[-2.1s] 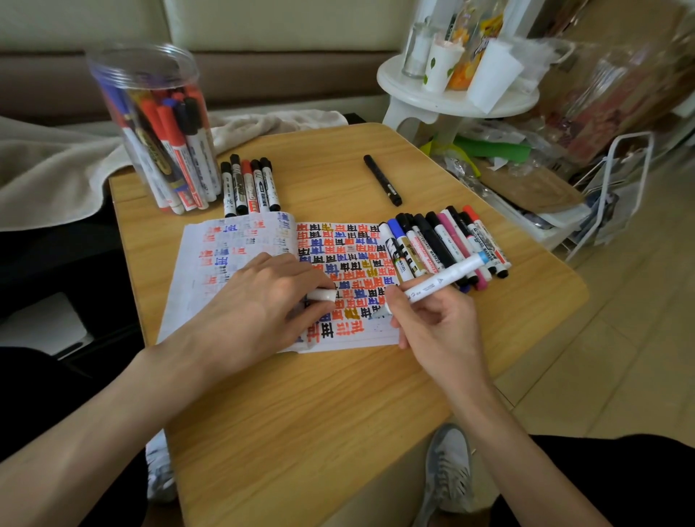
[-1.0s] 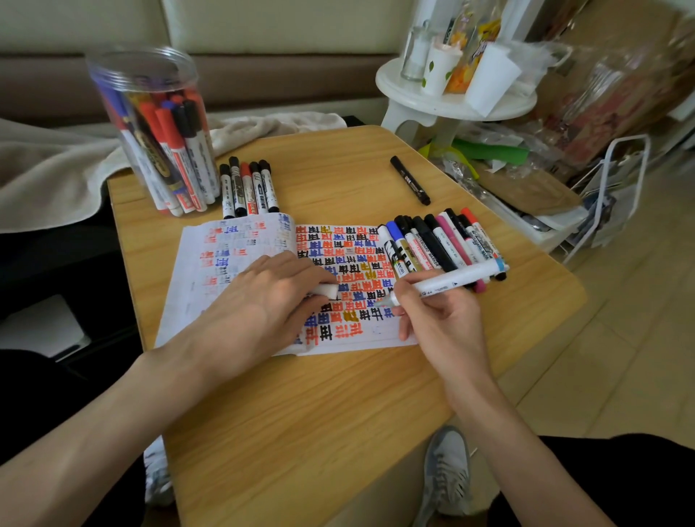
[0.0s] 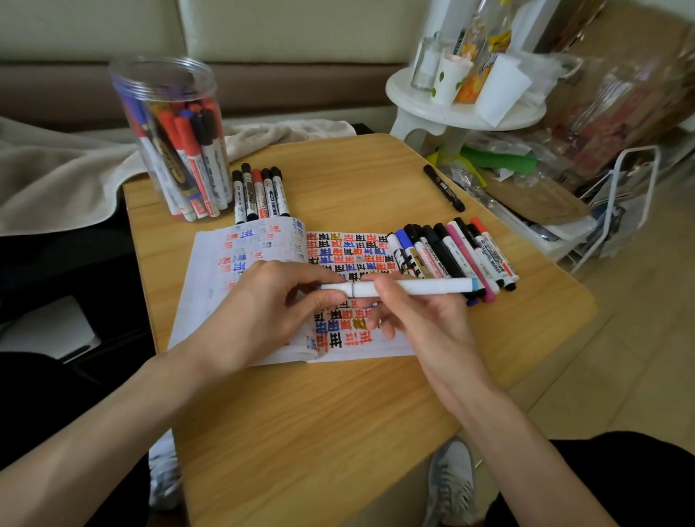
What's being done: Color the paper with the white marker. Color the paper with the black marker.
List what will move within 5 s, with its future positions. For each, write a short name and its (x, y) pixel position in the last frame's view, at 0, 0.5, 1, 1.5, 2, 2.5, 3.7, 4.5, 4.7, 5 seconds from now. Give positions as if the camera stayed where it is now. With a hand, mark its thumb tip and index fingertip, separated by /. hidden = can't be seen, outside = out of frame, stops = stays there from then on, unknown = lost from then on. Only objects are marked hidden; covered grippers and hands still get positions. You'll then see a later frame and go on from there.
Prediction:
white marker with light blue end: (410, 287) (410, 279) (427, 252) (504, 228) (487, 245) (482, 245) stops
white marker cap: (337, 289) (339, 283) (367, 277) (492, 190) (467, 223) (463, 225) stops
all-black marker: (444, 188) (444, 188) (444, 188) (444, 188) (444, 188) (444, 188) (485, 151) (428, 196) (403, 237) (409, 250)
slim black marker cap: (430, 173) (430, 173) (430, 173) (430, 173) (430, 173) (430, 173) (473, 140) (365, 217) (335, 258) (350, 266)
left hand: (341, 292)/(349, 284) (342, 285)/(353, 276) (375, 289)/(375, 254) (394, 268)/(389, 241) (396, 259)/(391, 239) (393, 259)/(389, 239) (378, 214)/(375, 201) (330, 238)/(337, 219) (342, 272)/(343, 264) (344, 279)/(344, 278)
right hand: (384, 285)/(368, 282) (377, 280)/(366, 277) (400, 260)/(403, 237) (485, 235)/(488, 234) (481, 249)/(482, 248) (478, 246)/(481, 246) (466, 196)/(476, 200) (408, 232)/(403, 231) (406, 237)/(397, 247) (370, 258)/(359, 283)

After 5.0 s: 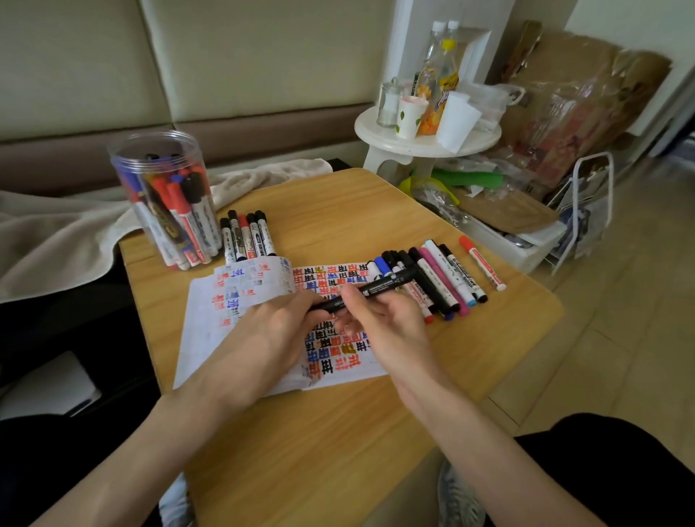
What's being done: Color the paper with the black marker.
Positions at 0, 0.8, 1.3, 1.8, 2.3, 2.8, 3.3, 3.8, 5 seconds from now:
all-black marker: (364, 291) (438, 288) (412, 314) stops
slim black marker cap: (323, 306) (304, 319) (313, 334) (309, 338) stops
left hand: (327, 311)/(328, 309) (313, 323)/(320, 320) (328, 337)/(332, 325) (324, 344)/(329, 329) stops
right hand: (348, 290)/(342, 312) (418, 286)/(410, 297) (377, 332)/(382, 332) (375, 335)/(376, 335) stops

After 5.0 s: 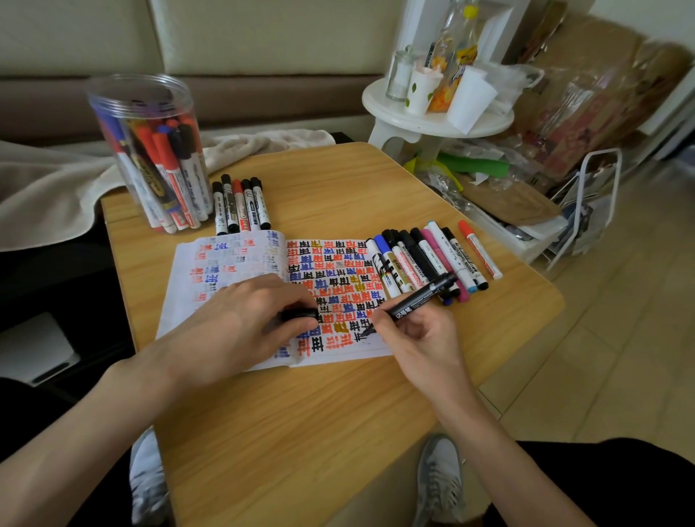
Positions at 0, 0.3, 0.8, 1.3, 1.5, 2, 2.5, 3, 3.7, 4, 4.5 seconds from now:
all-black marker: (413, 301) (414, 300) (410, 301) (387, 284) (367, 286) (338, 274) (307, 274) (307, 276) (272, 231) (147, 92) (94, 43)
slim black marker cap: (300, 314) (301, 314) (302, 315) (301, 306) (297, 304) (284, 285) (259, 267) (264, 268) (222, 203) (81, 25) outside
left hand: (317, 321)/(321, 306) (316, 322)/(321, 306) (319, 320)/(321, 306) (316, 319)/(316, 298) (312, 315)/(309, 295) (301, 293)/(303, 278) (272, 270)/(275, 265) (271, 263)/(265, 269) (248, 208)/(244, 207) (107, 41)/(83, 3) outside
right hand: (373, 319)/(374, 316) (374, 317)/(375, 313) (370, 323)/(373, 321) (351, 299)/(351, 294) (335, 296)/(336, 290) (327, 265)/(312, 281) (317, 282)/(312, 268) (309, 280)/(302, 267) (273, 242)/(269, 221) (245, 216)/(251, 192) (236, 188)/(237, 175)

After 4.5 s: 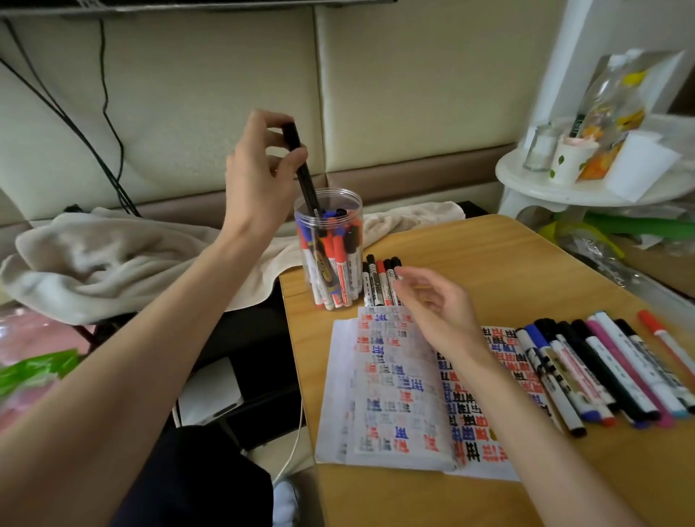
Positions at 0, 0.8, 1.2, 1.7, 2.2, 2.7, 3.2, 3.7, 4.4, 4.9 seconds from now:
all-black marker: (305, 179) (334, 264) stops
slim black marker cap: (291, 137) (331, 241) stops
white-barrelled black marker: (399, 271) (399, 271) (399, 271) (399, 271) (408, 281) (477, 304) (546, 386) (597, 406) (599, 419) (606, 419)
black marker cap: (396, 263) (396, 263) (396, 263) (396, 263) (395, 262) (429, 315) (489, 393) (437, 388) (449, 396) (447, 396)
left hand: (297, 150)/(286, 122) (344, 256)/(319, 221) (343, 256)/(324, 218) (406, 308)/(392, 285) (402, 318)/(393, 299) (446, 327)/(446, 292) (521, 416)/(506, 406) (465, 407)/(472, 393) (466, 411)/(475, 380) (466, 415)/(470, 383)
right hand: (396, 283)/(395, 269) (397, 289)/(394, 275) (399, 286)/(395, 271) (421, 290)/(427, 275) (405, 295)/(417, 307) (524, 297)/(517, 302) (539, 385)/(524, 400) (593, 397)/(581, 423) (556, 430)/(557, 428) (561, 432)/(567, 434)

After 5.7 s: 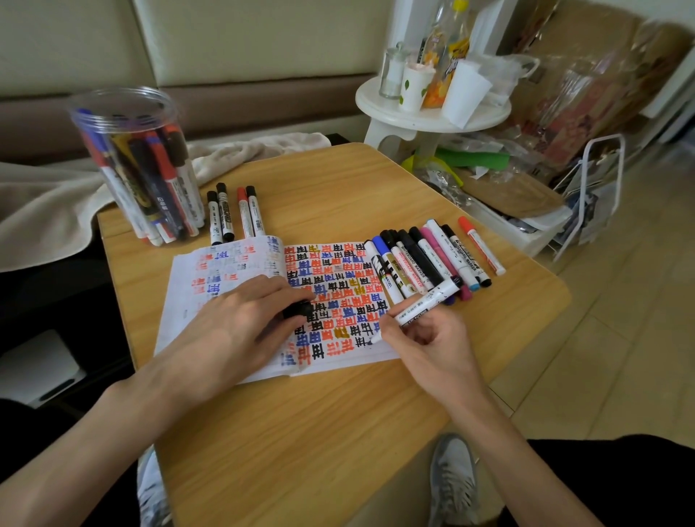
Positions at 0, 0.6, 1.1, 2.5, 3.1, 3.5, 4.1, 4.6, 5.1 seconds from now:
white-barrelled black marker: (418, 308) (422, 305) (423, 304) (419, 294) (353, 294) (336, 288) (340, 279) (408, 254) (397, 254)
black marker cap: (299, 310) (299, 311) (298, 313) (313, 318) (295, 296) (283, 280) (287, 273) (395, 230) (383, 234)
left hand: (301, 319)/(313, 288) (303, 323)/(316, 293) (303, 325)/(316, 299) (317, 338)/(317, 312) (307, 308)/(310, 295) (296, 289)/(301, 278) (300, 283)/(305, 269) (294, 284)/(297, 238) (281, 275)/(291, 243)
right hand: (381, 324)/(384, 320) (386, 318)/(386, 314) (384, 322)/(384, 321) (380, 308)/(382, 299) (365, 291)/(358, 282) (350, 299)/(350, 278) (344, 285)/(348, 278) (404, 253)/(421, 266) (374, 245)/(387, 242)

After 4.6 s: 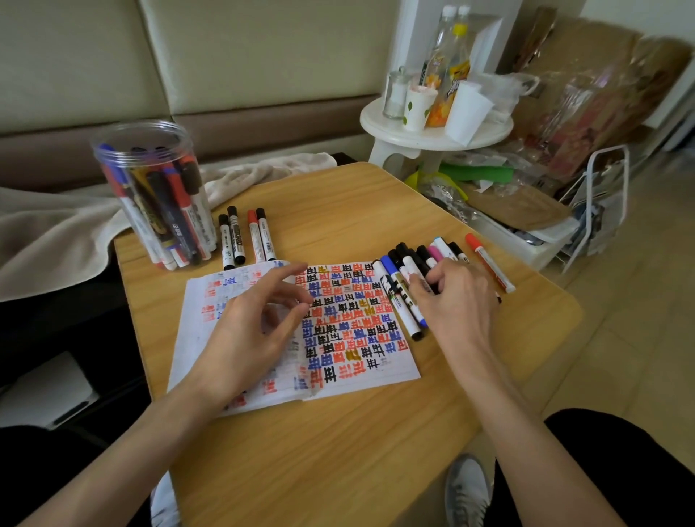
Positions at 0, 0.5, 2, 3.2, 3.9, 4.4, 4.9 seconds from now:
white-barrelled black marker: (266, 235) (266, 235) (349, 275) (464, 300) (445, 325) stops
black marker cap: (261, 214) (261, 214) (298, 290) (308, 317) (313, 331) stops
left hand: (305, 307)/(308, 262) (292, 299)/(302, 267) (307, 295)/(311, 264) (318, 321)/(329, 317) (326, 336)/(332, 317) (323, 338)/(328, 317) (322, 339)/(327, 321)
right hand: (413, 273)/(430, 286) (383, 266)/(396, 263) (390, 258)/(388, 266) (437, 302)/(424, 306) (404, 345)/(403, 338) stops

